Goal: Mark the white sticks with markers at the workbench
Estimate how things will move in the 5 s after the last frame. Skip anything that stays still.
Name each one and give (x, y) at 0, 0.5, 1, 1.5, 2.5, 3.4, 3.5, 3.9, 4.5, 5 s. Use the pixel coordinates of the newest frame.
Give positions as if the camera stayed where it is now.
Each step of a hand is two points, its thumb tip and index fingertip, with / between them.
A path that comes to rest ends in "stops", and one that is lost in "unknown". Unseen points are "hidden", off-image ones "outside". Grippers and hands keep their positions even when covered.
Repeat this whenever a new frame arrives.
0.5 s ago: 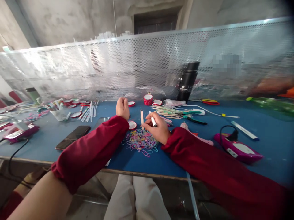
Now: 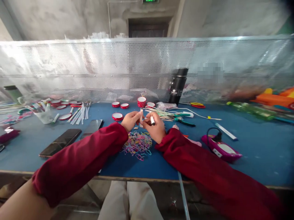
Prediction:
flat white stick: (142, 117) (140, 113) (142, 118) (141, 118) (144, 123) stops
white marker with black tip: (152, 120) (156, 115) (156, 116) (155, 119) stops
left hand: (144, 112)/(143, 119) (144, 114)/(142, 118) (147, 117)/(145, 122) (147, 120)/(146, 122) (147, 122)/(148, 126) stops
right hand: (141, 122)/(147, 118) (146, 117)/(151, 113) (156, 114)/(151, 110) (151, 118)/(151, 114) (153, 116)/(154, 118) stops

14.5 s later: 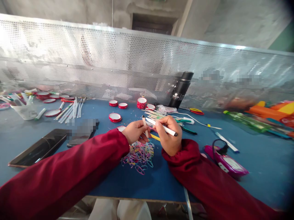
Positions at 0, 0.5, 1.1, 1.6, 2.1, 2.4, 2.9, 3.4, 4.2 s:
flat white stick: (145, 126) (145, 127) (145, 127) (146, 128) (146, 128) (145, 127) (146, 127) (141, 119) (143, 127)
left hand: (148, 126)/(150, 130) (149, 127)/(149, 130) (149, 127)/(150, 131) (150, 127)/(150, 131) (150, 127)/(150, 131) (149, 127)/(149, 130) (149, 127)/(149, 131) (143, 119)/(146, 122) (146, 124)/(147, 130)
right hand: (157, 123)/(157, 125) (157, 123)/(157, 125) (157, 123)/(157, 126) (156, 124)/(156, 126) (156, 124)/(156, 126) (157, 123)/(158, 125) (158, 120)/(158, 119) (160, 119)/(157, 115) (158, 122)/(158, 124)

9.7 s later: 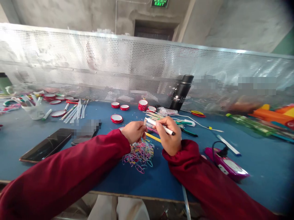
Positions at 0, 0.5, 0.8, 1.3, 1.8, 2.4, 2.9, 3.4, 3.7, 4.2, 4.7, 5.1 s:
flat white stick: (145, 126) (145, 126) (144, 125) (144, 125) (145, 125) (144, 125) (143, 126) (144, 127) (143, 127) (145, 120) (142, 122) (143, 123)
left hand: (146, 127)/(147, 132) (147, 126)/(147, 132) (147, 126)/(147, 131) (146, 126)/(147, 131) (146, 126)/(147, 132) (146, 126)/(146, 132) (146, 126)/(147, 131) (147, 125)/(148, 130) (147, 126)/(147, 131) (148, 122)/(149, 126) (145, 121)/(146, 125) (148, 126)/(147, 127)
right hand: (157, 123)/(157, 126) (158, 124)/(158, 125) (157, 124)/(158, 124) (158, 123)/(158, 125) (157, 123)/(157, 125) (157, 123)/(157, 126) (159, 123)/(159, 126) (158, 123)/(158, 126) (157, 123)/(157, 125) (157, 121)/(154, 120) (165, 121)/(156, 116) (158, 123)/(155, 119)

